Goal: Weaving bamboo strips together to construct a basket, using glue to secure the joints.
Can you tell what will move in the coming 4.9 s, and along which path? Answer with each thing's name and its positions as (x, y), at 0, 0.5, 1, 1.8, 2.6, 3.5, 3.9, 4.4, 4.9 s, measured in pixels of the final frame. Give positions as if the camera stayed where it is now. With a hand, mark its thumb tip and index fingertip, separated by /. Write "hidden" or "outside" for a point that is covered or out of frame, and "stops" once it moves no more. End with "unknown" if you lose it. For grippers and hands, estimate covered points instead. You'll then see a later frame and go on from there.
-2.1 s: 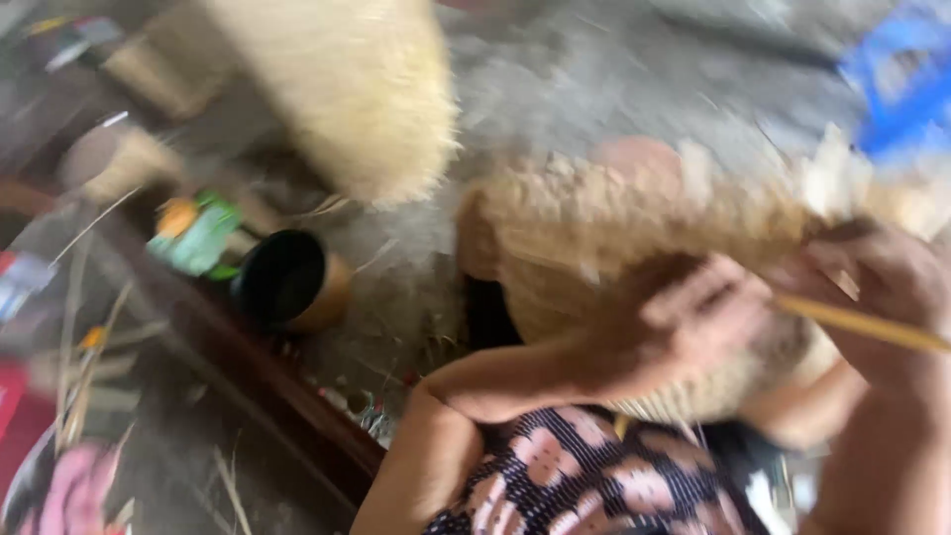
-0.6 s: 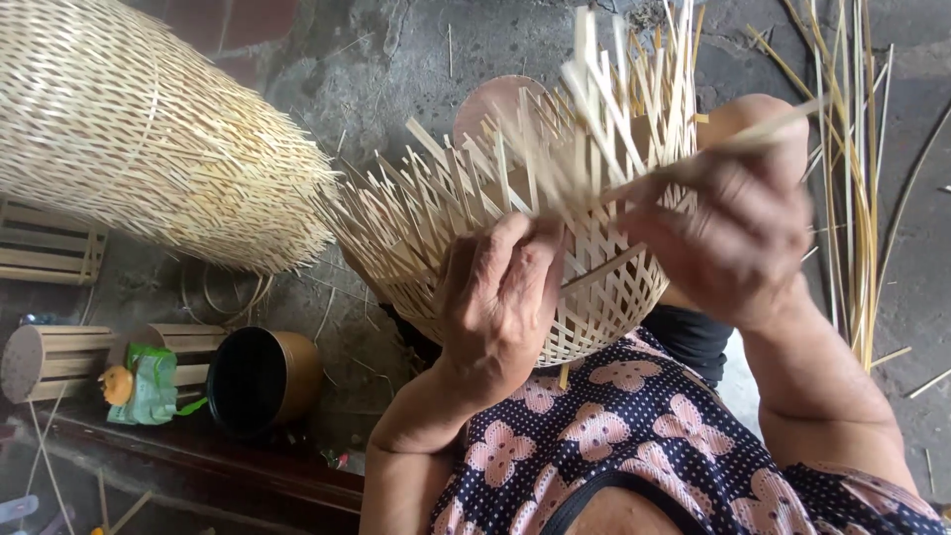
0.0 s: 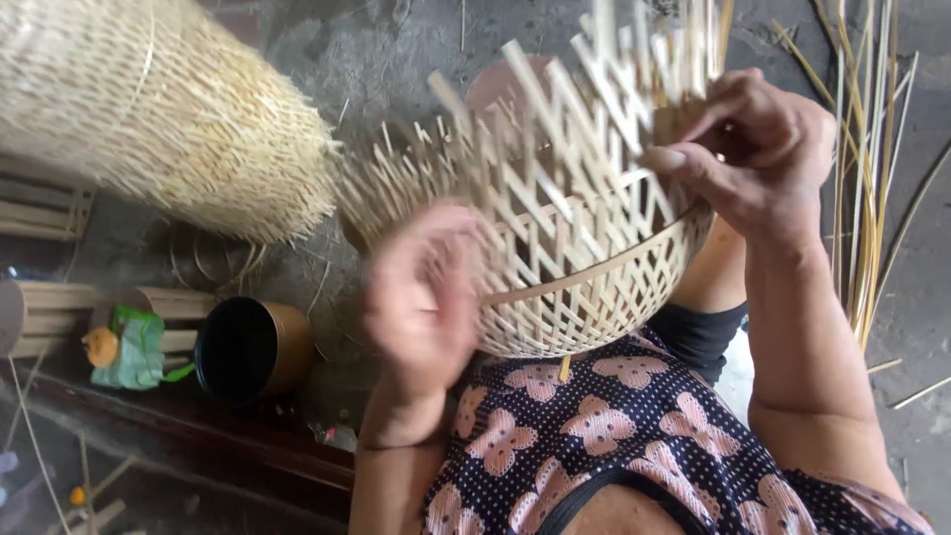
thin bamboo weaving strip: (632, 178) (654, 231) (655, 218) hidden (629, 222) (608, 216) (607, 213) (691, 205) (697, 247)
left hand: (461, 233)/(441, 206) (363, 232)/(369, 205) (382, 205)/(383, 188) (525, 213)/(487, 162) (555, 208)/(537, 179) (575, 200)/(541, 150) (574, 209)/(546, 172) (614, 250)/(607, 205) (601, 235)/(597, 223)
right hand: (654, 154)/(682, 150) (682, 203)/(724, 192) (676, 199)/(717, 199) (661, 195)/(700, 188) (656, 209)/(691, 200) (626, 211)/(660, 208) (630, 201)/(670, 204) (753, 172)/(798, 156) (617, 209)/(636, 166)

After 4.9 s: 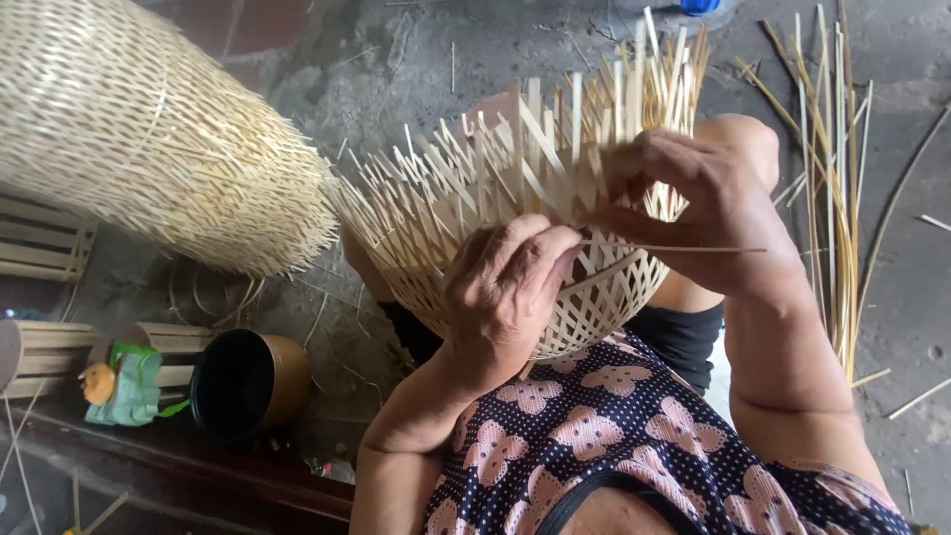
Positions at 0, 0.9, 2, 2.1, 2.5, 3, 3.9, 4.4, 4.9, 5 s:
thin bamboo weaving strip: (661, 248) (669, 201) (605, 223) (605, 224) (601, 224) (605, 223) (598, 222) (619, 214) (608, 214) (605, 215)
left hand: (574, 242)/(568, 229) (556, 242)/(560, 224) (519, 210)/(467, 149) (520, 222)/(489, 181) (538, 213)/(503, 178) (566, 208)/(518, 159) (570, 207)/(526, 148) (565, 256)/(577, 232) (568, 256)/(588, 225) (575, 264)/(597, 237)
right hand: (587, 216)/(601, 176) (586, 246)/(584, 234) (626, 216)/(652, 205) (625, 216)/(654, 203) (621, 217)/(650, 205) stops

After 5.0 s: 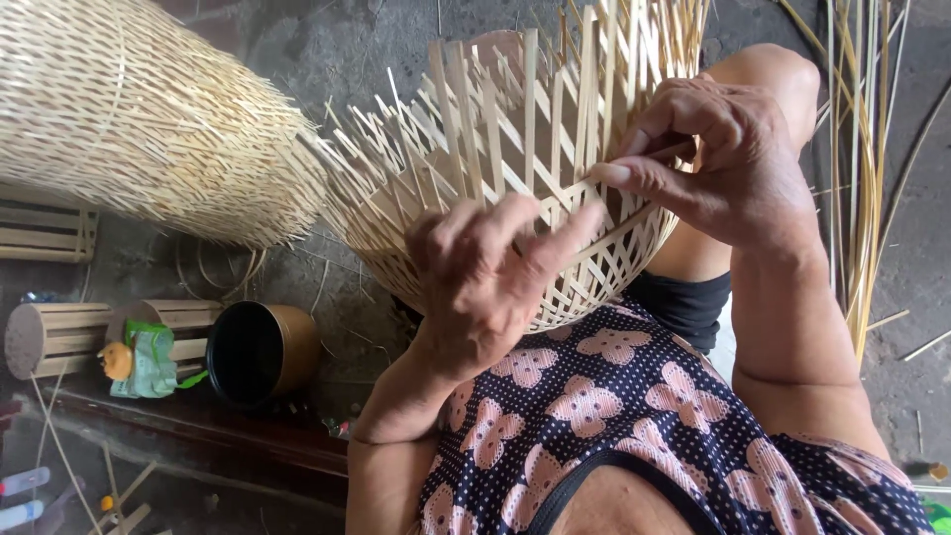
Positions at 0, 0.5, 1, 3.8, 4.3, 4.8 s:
unfinished woven bamboo basket: (520, 178) (520, 181) (517, 189) (585, 181) hidden hidden
thin bamboo weaving strip: (594, 178) (591, 183) (642, 210) stops
left hand: (562, 237)/(580, 209) (534, 255)/(532, 240) (500, 240)/(527, 231) (392, 318)/(377, 308) (402, 312)/(390, 304) (421, 299)/(409, 292)
right hand: (602, 180)/(636, 170) (605, 182)/(640, 172) (664, 273)/(666, 222) (789, 246)/(777, 242) unknown

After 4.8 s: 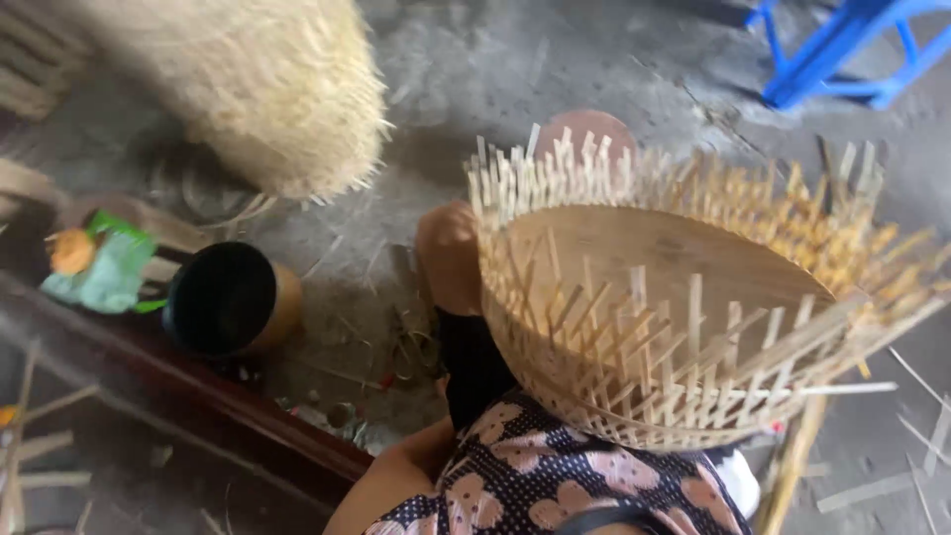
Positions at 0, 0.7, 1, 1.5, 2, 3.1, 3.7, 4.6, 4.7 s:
unfinished woven bamboo basket: hidden (692, 341) (723, 369) (695, 347) (680, 350) (745, 377) (738, 374) (717, 387) (722, 387)
thin bamboo weaving strip: (817, 389) (817, 389) (817, 389) (817, 389) (817, 389) (800, 398) (804, 424) (829, 431) (835, 432)
left hand: (447, 340)/(435, 328) (435, 302)/(431, 291) (505, 286)/(493, 263) (543, 317)/(537, 278) (547, 350)/(545, 337) (755, 416)/(792, 392) (771, 426)/(793, 416) (759, 420)/(775, 404) (763, 425)/(780, 411)

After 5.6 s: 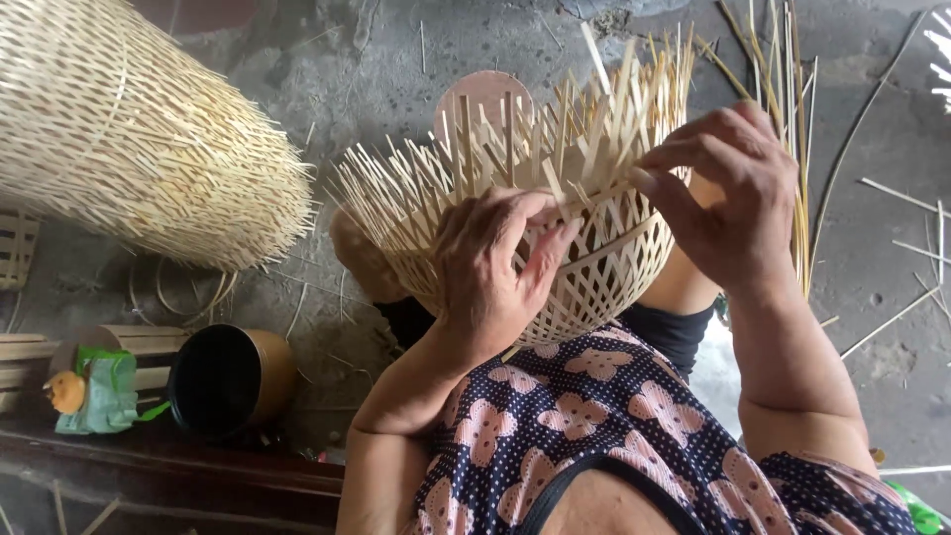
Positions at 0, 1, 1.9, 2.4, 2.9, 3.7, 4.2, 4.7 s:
unfinished woven bamboo basket: (520, 208) (550, 199) (540, 200) (537, 204) (580, 194) (590, 212) (563, 186) (572, 202)
thin bamboo weaving strip: (609, 193) (617, 184) (609, 190) (610, 191) (592, 179) (595, 200) (637, 212) (676, 224)
left hand: (567, 222)/(549, 204) (572, 187)/(547, 193) (569, 190)/(536, 201) (566, 200)/(509, 132) (582, 215)/(601, 177) (596, 209)/(594, 189) (611, 194)/(610, 174) (641, 201)/(636, 172)
right hand: (640, 167)/(648, 164) (654, 263)/(639, 217) (607, 299)/(627, 218) (648, 195)/(655, 175) (631, 171)/(634, 164) (611, 189)/(602, 157) (640, 188)/(649, 172) (686, 170)/(691, 161)

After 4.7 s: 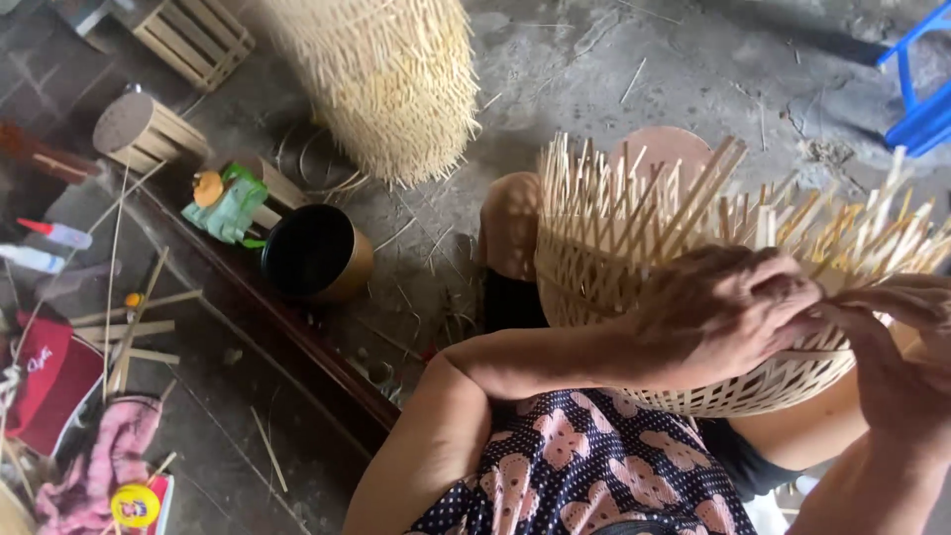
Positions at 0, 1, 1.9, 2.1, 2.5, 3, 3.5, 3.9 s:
unfinished woven bamboo basket: (721, 282) (738, 254) (737, 273) (719, 271) (734, 271) (723, 276) (721, 286) (717, 268)
thin bamboo weaving strip: (810, 354) (817, 284) (789, 288) (772, 283) (790, 295) (786, 292) (783, 289) (780, 287)
left hand: (794, 315)/(808, 288) (812, 278)/(793, 272) (752, 242)/(758, 217) (690, 243)/(692, 230) (729, 244)/(738, 208) (743, 256)/(755, 245) (792, 291)/(794, 259) (794, 266)/(797, 208)
right hand: (850, 312)/(861, 307) (815, 286)/(843, 306) (807, 289)/(837, 305) (800, 286)/(832, 306) (812, 292)/(845, 306) (810, 296)/(838, 295) (827, 304)/(847, 322) (803, 282)/(822, 292)

